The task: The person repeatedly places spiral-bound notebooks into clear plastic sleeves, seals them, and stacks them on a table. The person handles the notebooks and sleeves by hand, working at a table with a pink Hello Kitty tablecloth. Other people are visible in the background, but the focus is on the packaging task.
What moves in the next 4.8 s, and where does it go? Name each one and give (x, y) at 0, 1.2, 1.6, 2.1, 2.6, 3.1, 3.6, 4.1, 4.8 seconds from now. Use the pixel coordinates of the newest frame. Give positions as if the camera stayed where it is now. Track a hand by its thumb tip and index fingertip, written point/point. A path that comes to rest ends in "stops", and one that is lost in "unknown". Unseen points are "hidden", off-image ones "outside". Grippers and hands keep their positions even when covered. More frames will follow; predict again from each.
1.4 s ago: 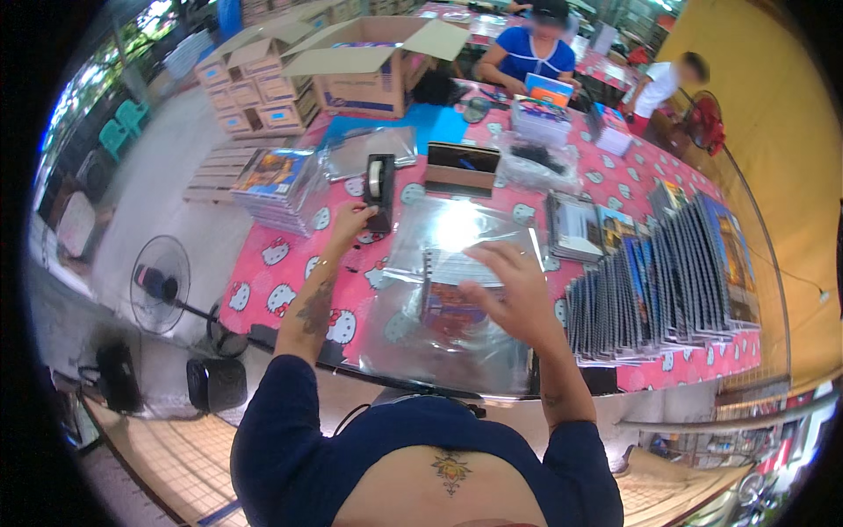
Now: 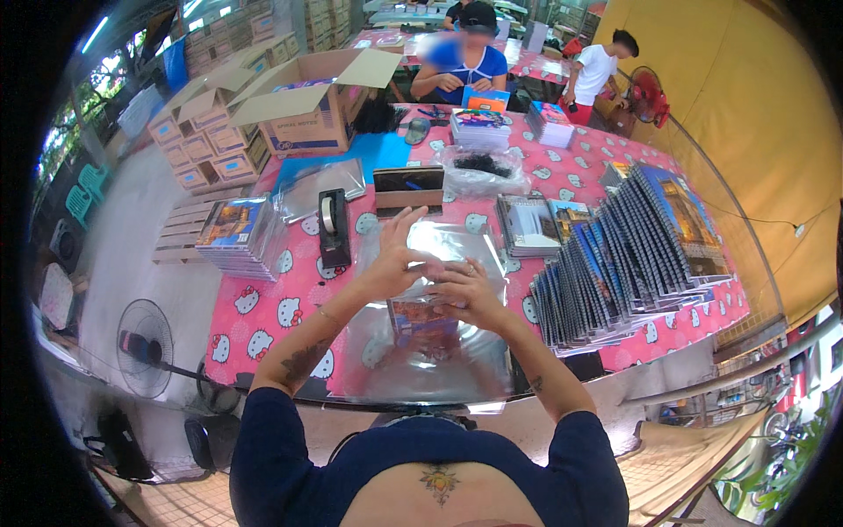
plastic-wrapped bundle of spiral notebooks: (424, 310) (432, 308) (427, 305) (430, 315) (426, 295) (427, 297) (428, 300) (425, 295) (220, 205)
left hand: (427, 272)/(437, 265) (416, 264)/(421, 244) (403, 280)/(410, 263) (403, 295)/(412, 275) (422, 263)/(418, 261) (328, 237)/(328, 240) (344, 239)/(336, 237) (421, 261)/(425, 266) (209, 213)/(202, 225)
right hand: (441, 314)/(428, 294) (416, 225)/(410, 189) (438, 287)/(426, 255) (437, 298)/(439, 287) (436, 273)/(435, 253) (437, 268)/(436, 255) (441, 267)/(441, 254) (441, 267)/(447, 240) (432, 284)/(436, 251)

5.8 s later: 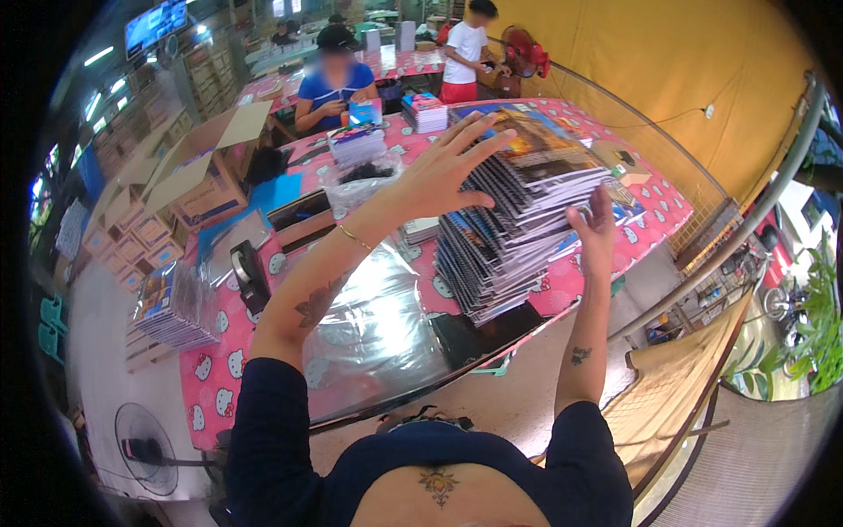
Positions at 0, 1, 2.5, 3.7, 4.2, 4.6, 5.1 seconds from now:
bundle of spiral notebooks: (540, 158) (399, 150) (351, 331) (349, 320) stops
clear plastic wrapping sheet: (369, 323) (369, 323) (369, 323) (369, 323) (359, 325) (359, 322) (356, 310)
left hand: (490, 205)/(512, 134) (358, 193)/(330, 144) (358, 340)/(332, 289) (314, 311)/(310, 324) (321, 384)/(318, 381) (323, 394)/(319, 383) (294, 321)/(290, 325)
right hand: (568, 209)/(599, 186) (468, 184)/(493, 83) (364, 345)/(368, 306) (391, 317)/(394, 316) (405, 379)/(401, 371) (393, 384)/(393, 372) (412, 331)/(411, 325)

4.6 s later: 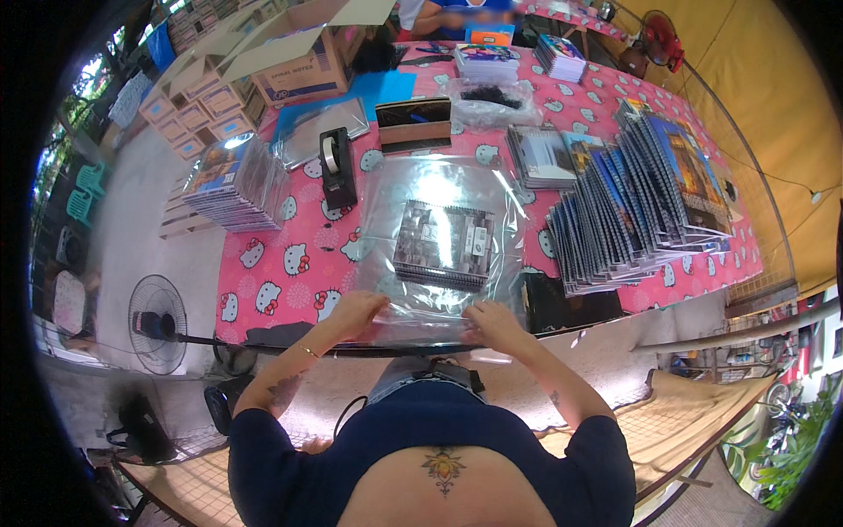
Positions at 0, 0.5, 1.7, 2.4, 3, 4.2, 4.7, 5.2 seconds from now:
clear plastic wrapping sheet: (441, 245) (441, 232) (441, 224) (437, 227) (442, 228) (437, 238) (441, 236) (444, 240)
left hand: (386, 315)/(385, 302) (382, 229)/(374, 231) (400, 208)/(390, 212) (460, 180)/(459, 179) (451, 230)/(450, 226) (399, 244)/(382, 227) (345, 176)/(343, 182) (337, 214)/(334, 217)
right hand: (468, 326)/(471, 314) (509, 279)/(507, 271) (420, 285)/(428, 254) (426, 288)/(431, 258) (423, 286)/(431, 251) (455, 279)/(460, 242) stops

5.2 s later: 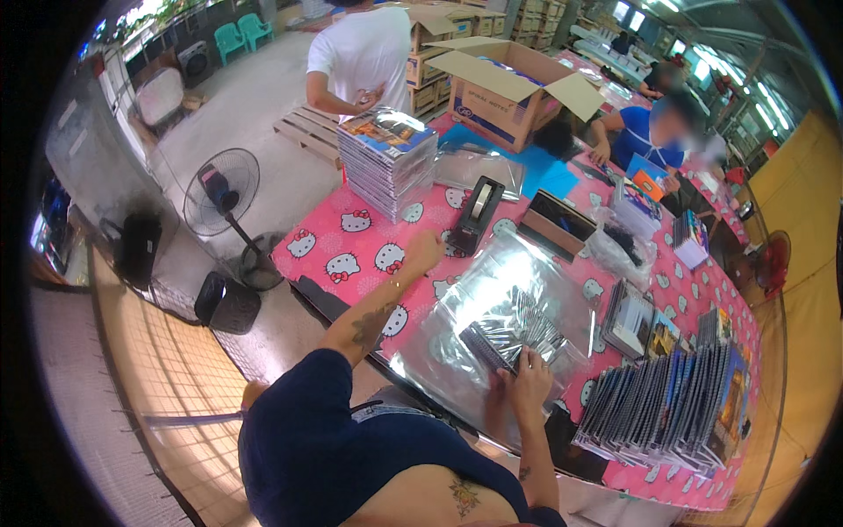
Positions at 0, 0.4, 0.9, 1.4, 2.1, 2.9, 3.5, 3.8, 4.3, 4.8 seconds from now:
bundle of spiral notebooks: (514, 337) (519, 334) (521, 334) (515, 333) (524, 322) (532, 312) (527, 322) stops
clear plastic wrapping sheet: (516, 333) (521, 330) (522, 331) (516, 331) (527, 314) (536, 304) (534, 316) (532, 320) (530, 306) (531, 312)
left hand: (445, 248)/(440, 247) (510, 313)/(507, 311) (511, 328)/(501, 330) (506, 342)/(490, 329) (483, 291)/(496, 274) (464, 233)/(466, 231) (544, 279)/(549, 276) (551, 294)/(570, 268) (553, 266)/(541, 262) (561, 259)/(558, 255)
right hand: (502, 371)/(527, 346) (501, 370)/(525, 347) (496, 368)/(520, 351) (502, 356)/(525, 338) (601, 314)/(581, 310) (519, 285)/(535, 262) (546, 341)/(567, 312) (532, 332)/(541, 309) (565, 278)/(557, 264) (553, 287)/(554, 268)

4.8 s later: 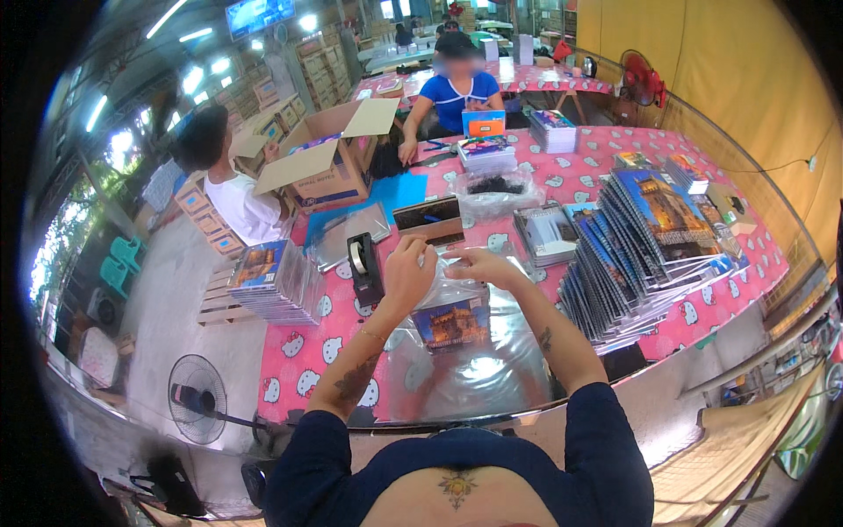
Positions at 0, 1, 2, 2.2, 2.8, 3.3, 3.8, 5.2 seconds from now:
bundle of spiral notebooks: (450, 314) (446, 313) (454, 312) (450, 315) (455, 321) (450, 320) (456, 314) (465, 329)
clear plastic wrapping sheet: (449, 302) (446, 302) (453, 303) (449, 307) (454, 316) (450, 314) (456, 309) (463, 323)
left hand: (431, 248)/(429, 246) (417, 270)/(426, 261) (440, 280)/(443, 277) (419, 266)/(420, 267) (357, 297)/(355, 298) (436, 288)/(435, 290) (466, 317)/(454, 278) (361, 303)/(362, 303)
right hand: (449, 271)/(444, 256) (450, 282)/(439, 264) (459, 289)/(457, 274) (458, 285)/(459, 276) (461, 284)/(459, 276) (454, 285)/(453, 275) (452, 349)/(438, 331) (448, 308)/(451, 293)

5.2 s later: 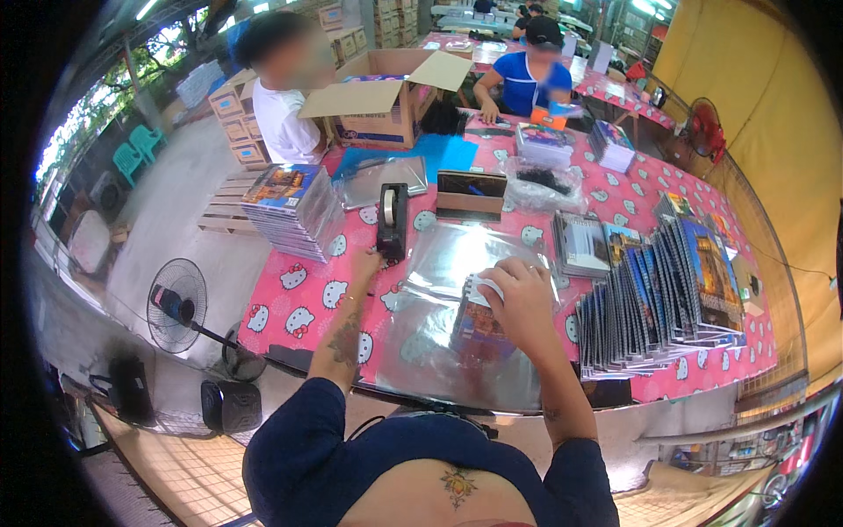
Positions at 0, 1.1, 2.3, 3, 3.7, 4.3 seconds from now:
bundle of spiral notebooks: (490, 319) (495, 317) (497, 313) (497, 316) (502, 305) (496, 310)
clear plastic wrapping sheet: (490, 312) (497, 307) (500, 300) (499, 305) (503, 298) (497, 303)
left hand: (376, 255)/(377, 255) (501, 274)/(513, 271) (494, 258)/(499, 245) (481, 297)/(492, 273) (496, 288)/(499, 255) (391, 226)/(385, 227)
right hand: (480, 292)/(487, 278) (509, 332)/(507, 299) (517, 258)/(529, 230) (515, 315)/(516, 273) (512, 293)/(519, 274) (514, 279)/(518, 269)

